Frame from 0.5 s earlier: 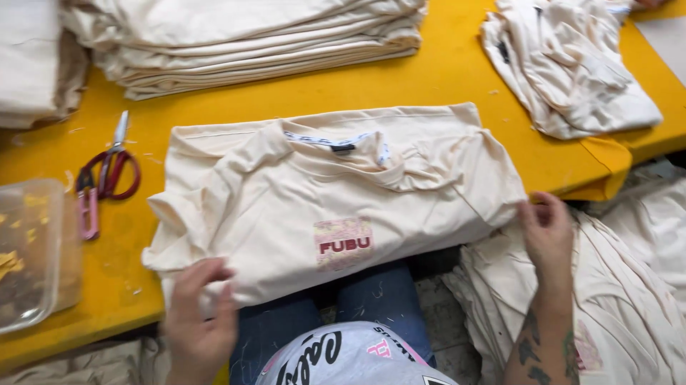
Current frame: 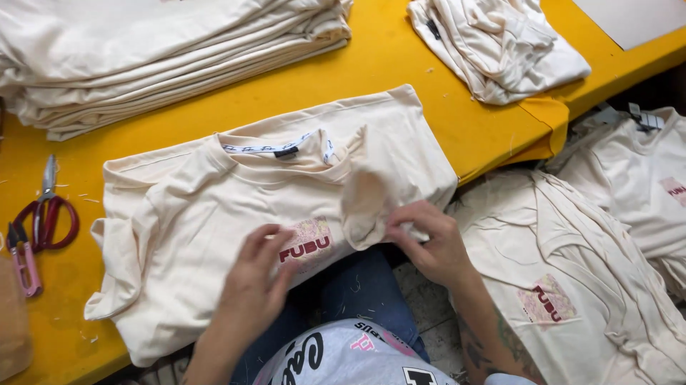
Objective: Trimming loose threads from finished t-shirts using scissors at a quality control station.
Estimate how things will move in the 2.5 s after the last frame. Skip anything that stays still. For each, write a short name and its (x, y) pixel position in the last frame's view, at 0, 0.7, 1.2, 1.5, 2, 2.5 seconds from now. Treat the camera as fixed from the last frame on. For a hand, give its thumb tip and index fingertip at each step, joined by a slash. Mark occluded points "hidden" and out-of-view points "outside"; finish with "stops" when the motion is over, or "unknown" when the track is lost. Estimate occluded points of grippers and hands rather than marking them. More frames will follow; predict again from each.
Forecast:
cream FUBU t-shirt: (273, 219) (256, 220) (260, 218) (262, 218) (262, 219) (268, 217)
left hand: (295, 264)/(291, 233) (362, 253)/(355, 223) (353, 225)/(359, 214) (288, 191)/(310, 206) (274, 196)/(307, 198) (311, 232)/(303, 210)
right hand: (389, 229)/(388, 226) (450, 192)/(444, 193) (428, 214)/(423, 210) (450, 200)/(440, 199) (471, 194)/(446, 202) (504, 186)/(498, 162)

